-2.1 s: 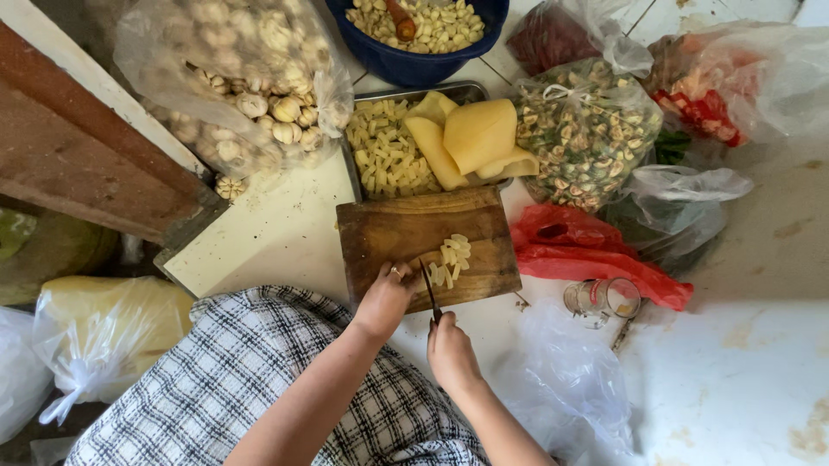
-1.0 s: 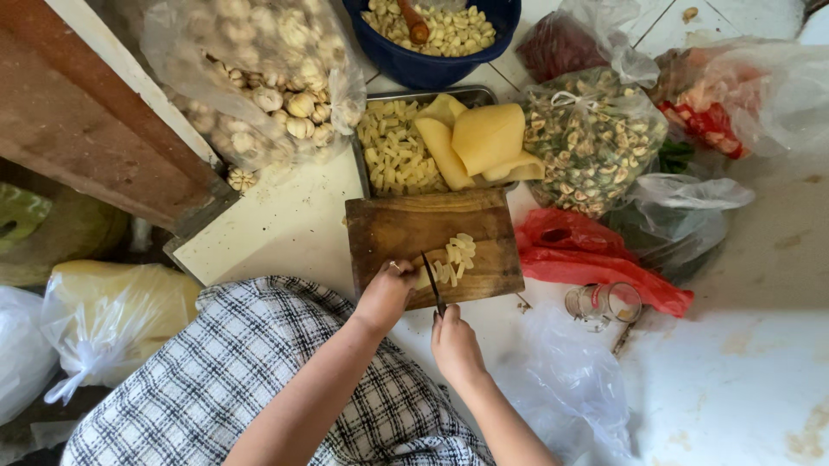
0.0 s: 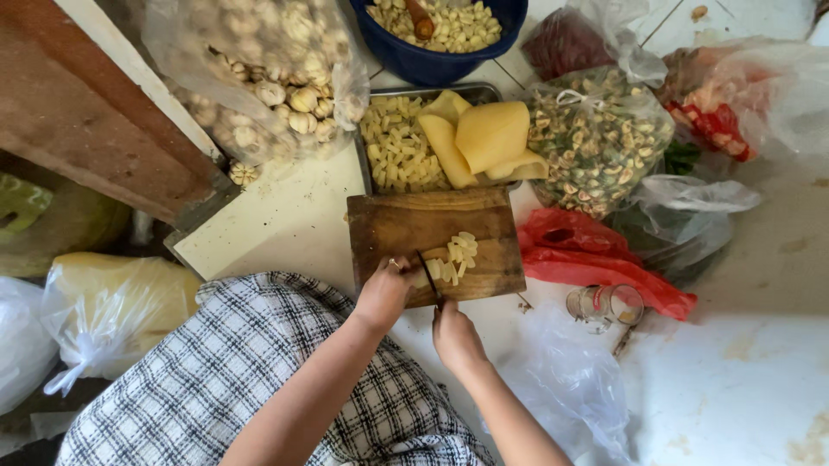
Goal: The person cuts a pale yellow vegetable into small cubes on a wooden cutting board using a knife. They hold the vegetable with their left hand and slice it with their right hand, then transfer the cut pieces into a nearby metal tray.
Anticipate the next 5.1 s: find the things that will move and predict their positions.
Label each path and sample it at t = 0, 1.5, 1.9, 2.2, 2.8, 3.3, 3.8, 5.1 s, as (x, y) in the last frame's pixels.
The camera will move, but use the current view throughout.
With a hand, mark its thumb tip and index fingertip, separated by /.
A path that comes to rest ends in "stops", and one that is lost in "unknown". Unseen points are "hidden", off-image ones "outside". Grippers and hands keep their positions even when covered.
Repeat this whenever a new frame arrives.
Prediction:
small dark-handled knife: (430, 280) (429, 275) (426, 290) (426, 292) (424, 287) (421, 289) (421, 293) (527, 291)
left hand: (407, 290)/(420, 273) (409, 292)/(416, 267) (408, 289)/(415, 276) (406, 289)/(408, 288) (408, 291)/(408, 287) (406, 288)/(407, 274) (405, 288)/(406, 277) (461, 269)/(475, 253)
right hand: (438, 310)/(447, 314) (437, 313)/(446, 313) (432, 327)/(443, 326) (430, 328)/(441, 326) (441, 312)/(434, 324) (428, 326)/(437, 327) (443, 314)/(432, 338) (514, 311)/(520, 309)

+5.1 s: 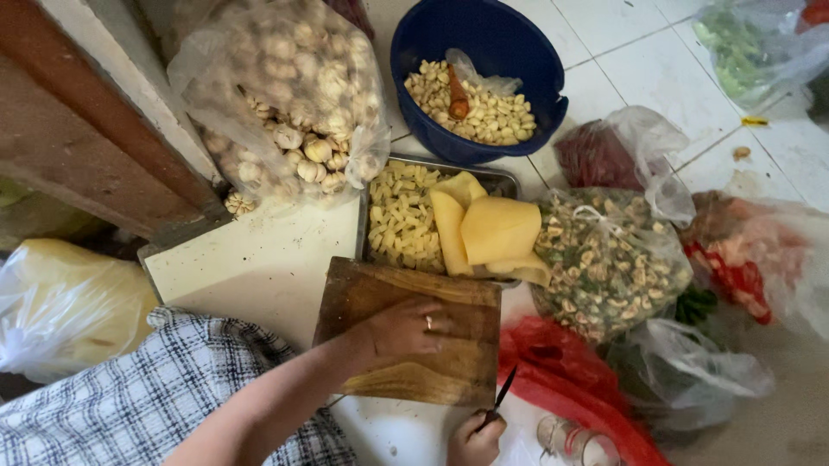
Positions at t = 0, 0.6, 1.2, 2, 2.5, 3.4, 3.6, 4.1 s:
small dark-handled knife: (503, 392) (498, 390) (493, 385) (512, 384) (484, 328) (449, 318) (452, 312) (475, 324)
flat pale yellow vegetable sheet: (500, 229) (500, 229) (514, 230) (420, 338) (394, 327) (389, 337) stops
left hand: (437, 352)/(456, 339) (476, 210)/(466, 201) (510, 222)/(485, 234) (423, 317)/(413, 307) (379, 300)/(378, 284) (405, 353)/(406, 306) (406, 354)/(408, 305) (411, 359)/(428, 325)
right hand: (483, 411)/(491, 411) (479, 399)/(486, 402) (487, 390)/(493, 394) (492, 395)/(497, 397) (446, 351)/(471, 350) (430, 350)/(456, 350) (428, 349)/(457, 346) (447, 353)/(473, 357)

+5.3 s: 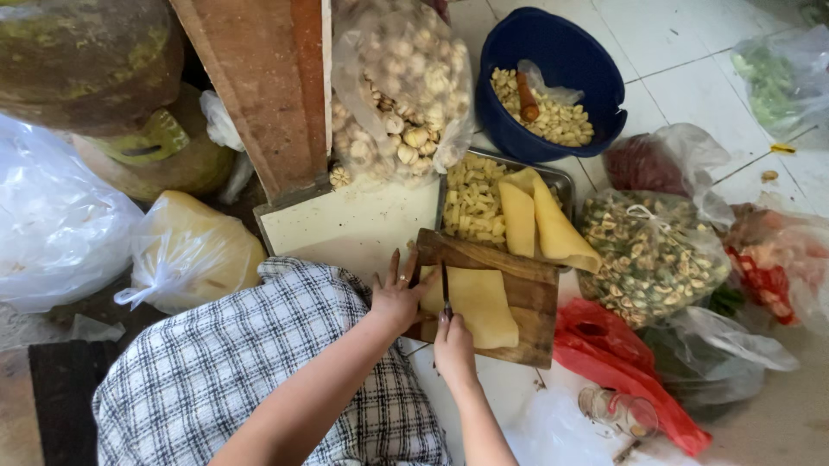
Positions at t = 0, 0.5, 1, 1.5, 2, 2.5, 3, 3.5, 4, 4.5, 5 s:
small dark-handled knife: (446, 290) (441, 297) (441, 296) (461, 272) (426, 263) (571, 270) (523, 283) (537, 276) (500, 258) (526, 306) (516, 288)
flat pale yellow vegetable sheet: (469, 306) (471, 308) (471, 309) (457, 309) (469, 329) (468, 264) (468, 293) (465, 301) (454, 297) (451, 302) (447, 303)
left hand: (430, 321)/(438, 268) (428, 322)/(437, 265) (425, 332)/(438, 266) (431, 322)/(416, 309) (435, 328)/(412, 298) (432, 281)/(438, 274) (457, 302)/(457, 267) (449, 288)/(435, 258) (454, 311)/(463, 276) (466, 328)/(475, 286) (465, 336)/(482, 301)
right hand: (441, 316)/(445, 326) (439, 320)/(443, 329) (437, 324)/(441, 334) (443, 293)/(465, 265) (439, 311)/(439, 280) (504, 279)/(530, 284) (494, 325)/(500, 316) (497, 295)/(513, 298) (480, 286)/(507, 274) (502, 327)/(503, 334) (476, 312)/(493, 313)

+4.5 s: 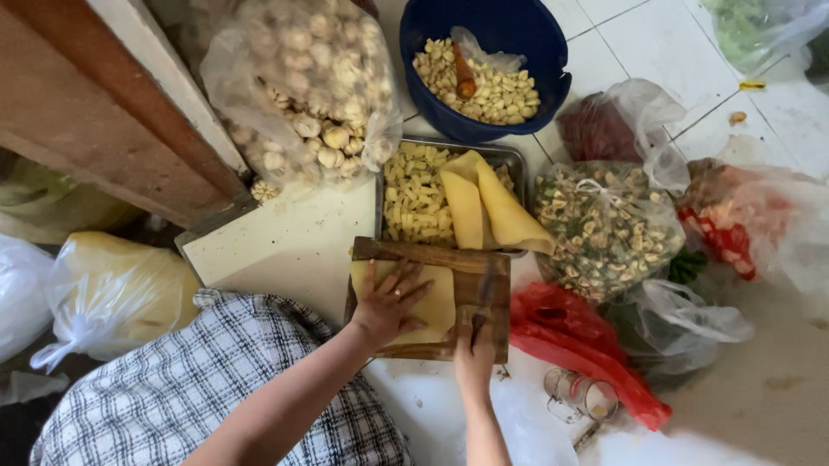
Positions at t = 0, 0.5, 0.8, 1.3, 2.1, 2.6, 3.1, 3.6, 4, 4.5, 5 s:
small dark-handled knife: (484, 295) (473, 278) (464, 283) (436, 301) (430, 303) (427, 304) (427, 321) (429, 339) (431, 362) (450, 326) (432, 298)
flat pale yellow vegetable sheet: (407, 302) (403, 303) (400, 302) (392, 301) (385, 295) (386, 295) (386, 297) (387, 299) (387, 302) stops
left hand: (425, 327)/(430, 282) (425, 334)/(440, 296) (422, 333)/(439, 294) (420, 331)/(431, 282) (410, 336)/(424, 285) (415, 336)/(427, 284) (417, 337)/(427, 281) (419, 334)/(427, 281) (414, 334)/(424, 284) (416, 319)/(414, 266) (419, 322)/(419, 270)
right hand: (461, 321)/(465, 326) (434, 308)/(453, 306) (442, 313)/(467, 314) (432, 327)/(438, 334) (428, 336)/(434, 334) (426, 345)/(438, 335) (425, 355)/(435, 357) (429, 372)/(436, 380) (424, 397)/(437, 403) (449, 364)/(457, 371) (426, 323)/(434, 329)

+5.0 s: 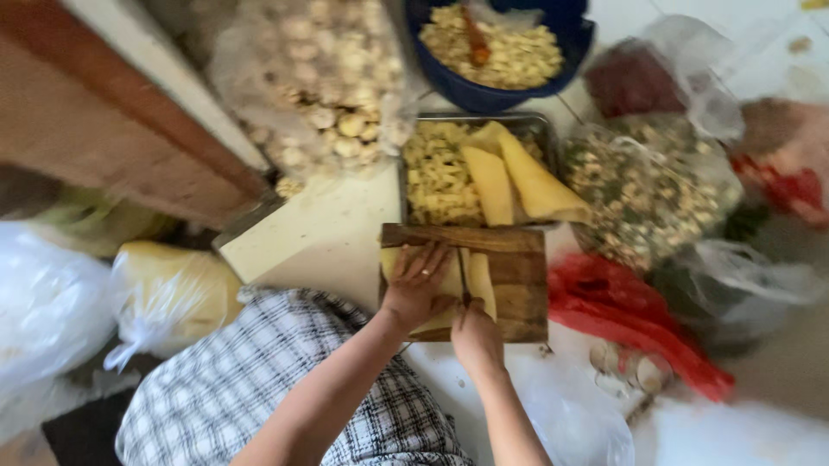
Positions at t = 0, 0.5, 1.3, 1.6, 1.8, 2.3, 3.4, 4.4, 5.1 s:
small dark-handled knife: (464, 278) (485, 273) (456, 281) (455, 280) (455, 280) (455, 282) (457, 319) (470, 308) (439, 287)
left hand: (453, 303)/(448, 251) (461, 299)/(453, 250) (447, 303)/(446, 253) (448, 305)/(447, 252) (442, 319)/(445, 256) (441, 324)/(447, 254) (445, 324)/(445, 248) (433, 293)/(434, 252) (428, 292)/(429, 259)
right hand: (460, 304)/(469, 310) (484, 307)/(491, 311) (453, 308)/(463, 308) (450, 311)/(461, 312) (450, 311)/(464, 310) (454, 313)/(469, 308) (467, 351)/(471, 357) (466, 336)/(475, 342) (436, 316)/(448, 318)

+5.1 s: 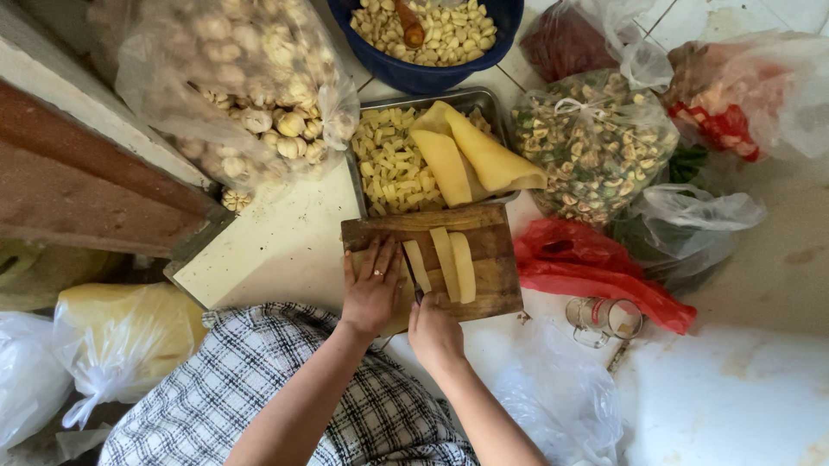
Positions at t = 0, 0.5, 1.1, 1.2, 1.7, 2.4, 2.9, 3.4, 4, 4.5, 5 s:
small dark-handled knife: (412, 276) (412, 276) (406, 281) (405, 282) (416, 303) (422, 315) (424, 301) (411, 271) (401, 269) (405, 271) (409, 278)
left hand: (402, 282)/(397, 249) (403, 282)/(399, 249) (400, 290)/(395, 253) (400, 290)/(394, 253) (402, 288)/(397, 250) (403, 282)/(398, 245) (398, 275)/(398, 238) (383, 274)/(384, 245) (390, 278)/(385, 243) (385, 318)/(390, 250) (397, 309)/(394, 240)
right hand: (414, 305)/(426, 304) (413, 306)/(426, 306) (428, 334)/(427, 314) (418, 327)/(426, 302) (426, 322)/(430, 335) (430, 348)/(441, 349) (431, 334)/(443, 332) (417, 305)/(428, 305) (404, 299)/(419, 296) (420, 309)/(430, 289) (425, 306)/(431, 305)

